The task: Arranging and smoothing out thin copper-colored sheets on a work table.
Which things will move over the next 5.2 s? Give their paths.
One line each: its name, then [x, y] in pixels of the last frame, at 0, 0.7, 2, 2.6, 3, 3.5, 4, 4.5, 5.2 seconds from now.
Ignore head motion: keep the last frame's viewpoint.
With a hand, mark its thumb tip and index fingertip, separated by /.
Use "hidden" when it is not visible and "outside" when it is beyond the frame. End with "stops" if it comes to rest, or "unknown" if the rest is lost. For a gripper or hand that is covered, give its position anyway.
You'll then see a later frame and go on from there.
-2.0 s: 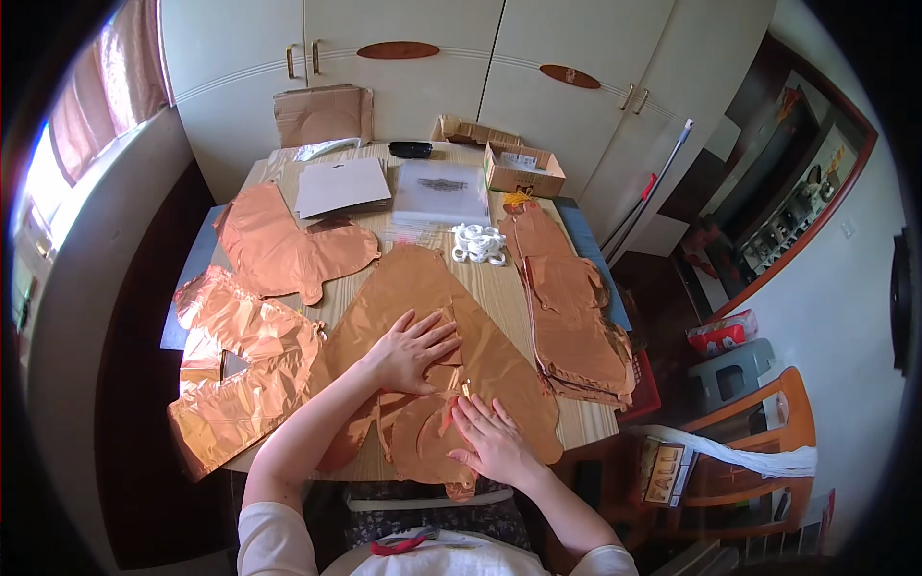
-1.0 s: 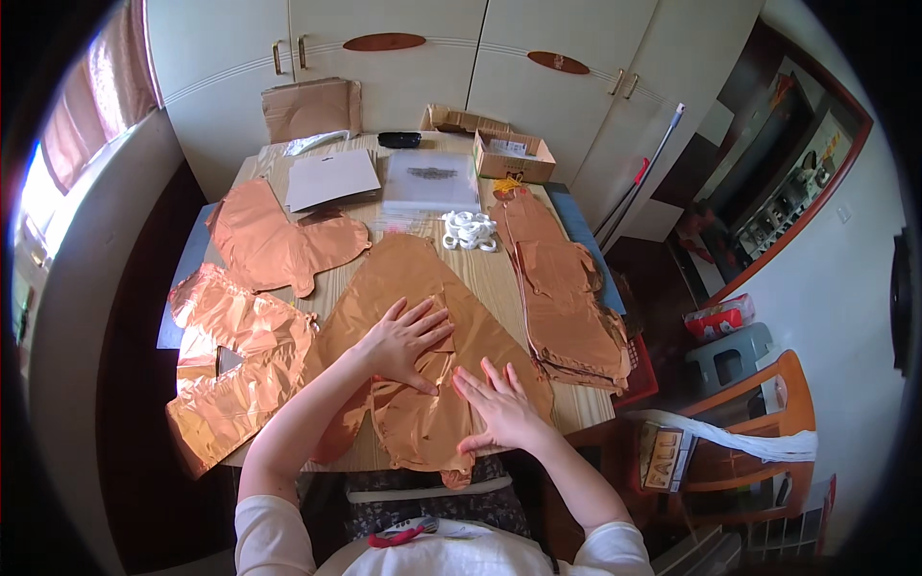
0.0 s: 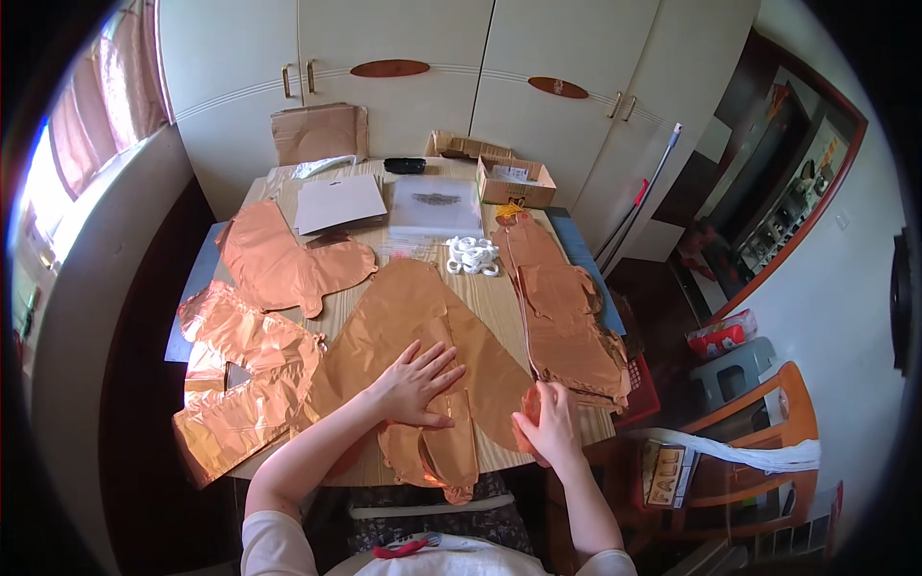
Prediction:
left hand: [451, 422]/[462, 364] [452, 420]/[461, 362] [444, 385]/[457, 354] [444, 418]/[456, 357] [434, 404]/[455, 357] [447, 417]/[456, 358] [443, 421]/[455, 358] unknown
right hand: [516, 416]/[540, 381] [474, 420]/[470, 399] [487, 466]/[499, 463] [486, 476]/[493, 476] [441, 482]/[445, 476] [442, 483]/[444, 467] [460, 457]/[461, 424] [463, 463]/[464, 406] [490, 501]/[477, 469]

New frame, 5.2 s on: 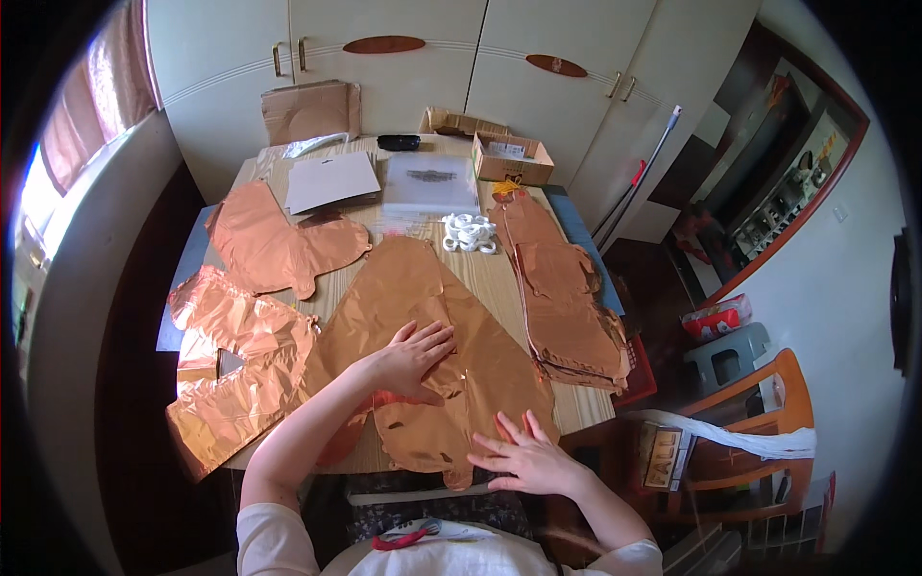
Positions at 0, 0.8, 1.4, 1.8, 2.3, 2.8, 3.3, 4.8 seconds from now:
left hand: [437, 404]/[452, 339] [437, 404]/[452, 339] [429, 380]/[454, 340] [437, 397]/[454, 338] [434, 403]/[454, 339] [433, 407]/[455, 341] [444, 408]/[455, 348] [444, 416]/[454, 349]
right hand: [491, 486]/[476, 452] [487, 430]/[499, 425] [413, 445]/[415, 429] [415, 453]/[416, 438] [463, 412]/[462, 396] [462, 423]/[460, 382] [474, 457]/[459, 376] [484, 464]/[490, 458]

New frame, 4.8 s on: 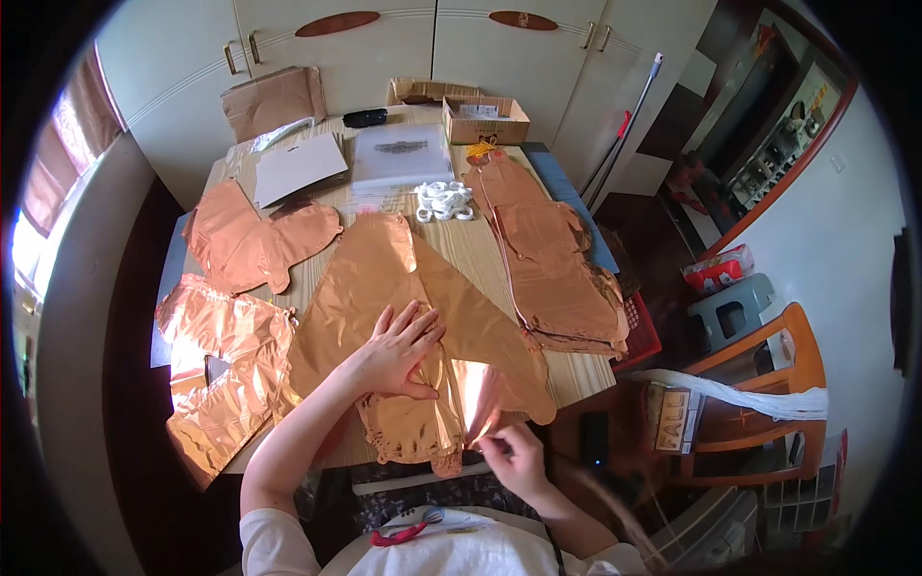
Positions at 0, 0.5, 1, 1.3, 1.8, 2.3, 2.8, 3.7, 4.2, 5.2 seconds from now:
left hand: [434, 397]/[438, 325] [415, 370]/[440, 326] [432, 394]/[439, 327] [430, 395]/[440, 328] [432, 395]/[443, 337] [440, 416]/[448, 367] [443, 432]/[446, 359] [447, 417]/[450, 354] [359, 370]/[333, 317] [406, 329]/[410, 301]
right hand: [478, 445]/[484, 438] [436, 452]/[437, 446] [453, 437]/[449, 421] [456, 427]/[451, 402] [454, 440]/[455, 404] [455, 442]/[455, 407] [471, 462]/[457, 445] [433, 318]/[430, 296] [424, 306]/[426, 279] [418, 323]/[420, 281]

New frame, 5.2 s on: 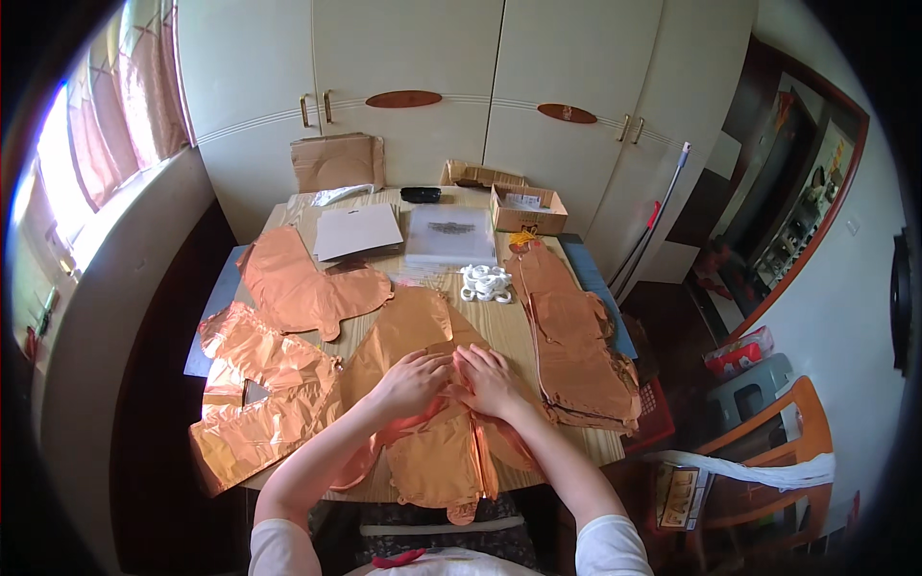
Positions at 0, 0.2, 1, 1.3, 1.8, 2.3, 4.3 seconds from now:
left hand: [440, 392]/[447, 368] [446, 384]/[449, 365] [452, 401]/[452, 365] stops
right hand: [450, 388]/[457, 352] [450, 389]/[458, 351] [513, 509]/[510, 514] [487, 504]/[494, 484] [505, 491]/[513, 483] [468, 494]/[463, 469] [561, 427]/[570, 429]

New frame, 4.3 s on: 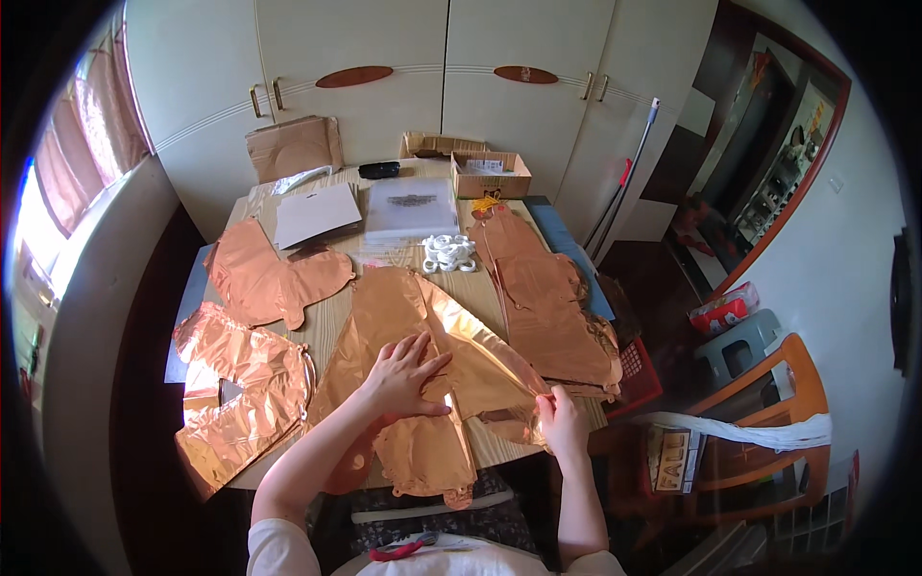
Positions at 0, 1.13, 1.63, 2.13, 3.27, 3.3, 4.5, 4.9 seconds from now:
right hand: [537, 398]/[547, 399] [479, 404]/[455, 391] [472, 408]/[451, 391] [471, 413]/[455, 390] [455, 404]/[450, 371] stops

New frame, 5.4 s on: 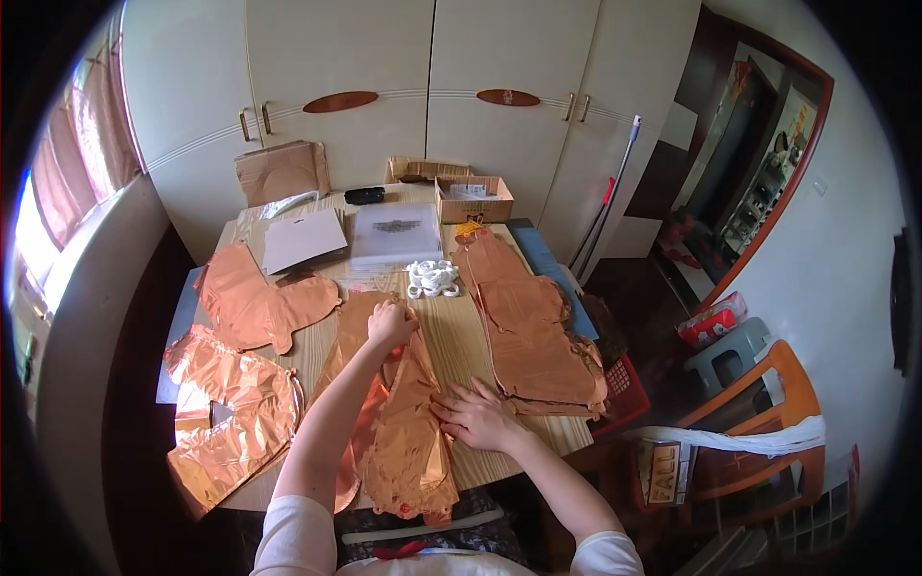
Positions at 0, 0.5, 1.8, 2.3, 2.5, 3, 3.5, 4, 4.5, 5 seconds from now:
left hand: [417, 325]/[409, 322] [428, 368]/[431, 353] [427, 389]/[419, 315] [428, 392]/[420, 315] [428, 391]/[420, 316] [427, 392]/[420, 316] [427, 391]/[420, 316] [431, 365]/[422, 314] [416, 397]/[417, 350] [410, 404]/[416, 356]
right hand: [444, 427]/[432, 405] [446, 430]/[434, 409] [457, 411]/[438, 392] [467, 424]/[440, 414] [466, 429]/[445, 416] [466, 433]/[449, 424] [468, 437]/[449, 431] [472, 442]/[451, 438] [472, 434]/[450, 420] [471, 428]/[449, 418]

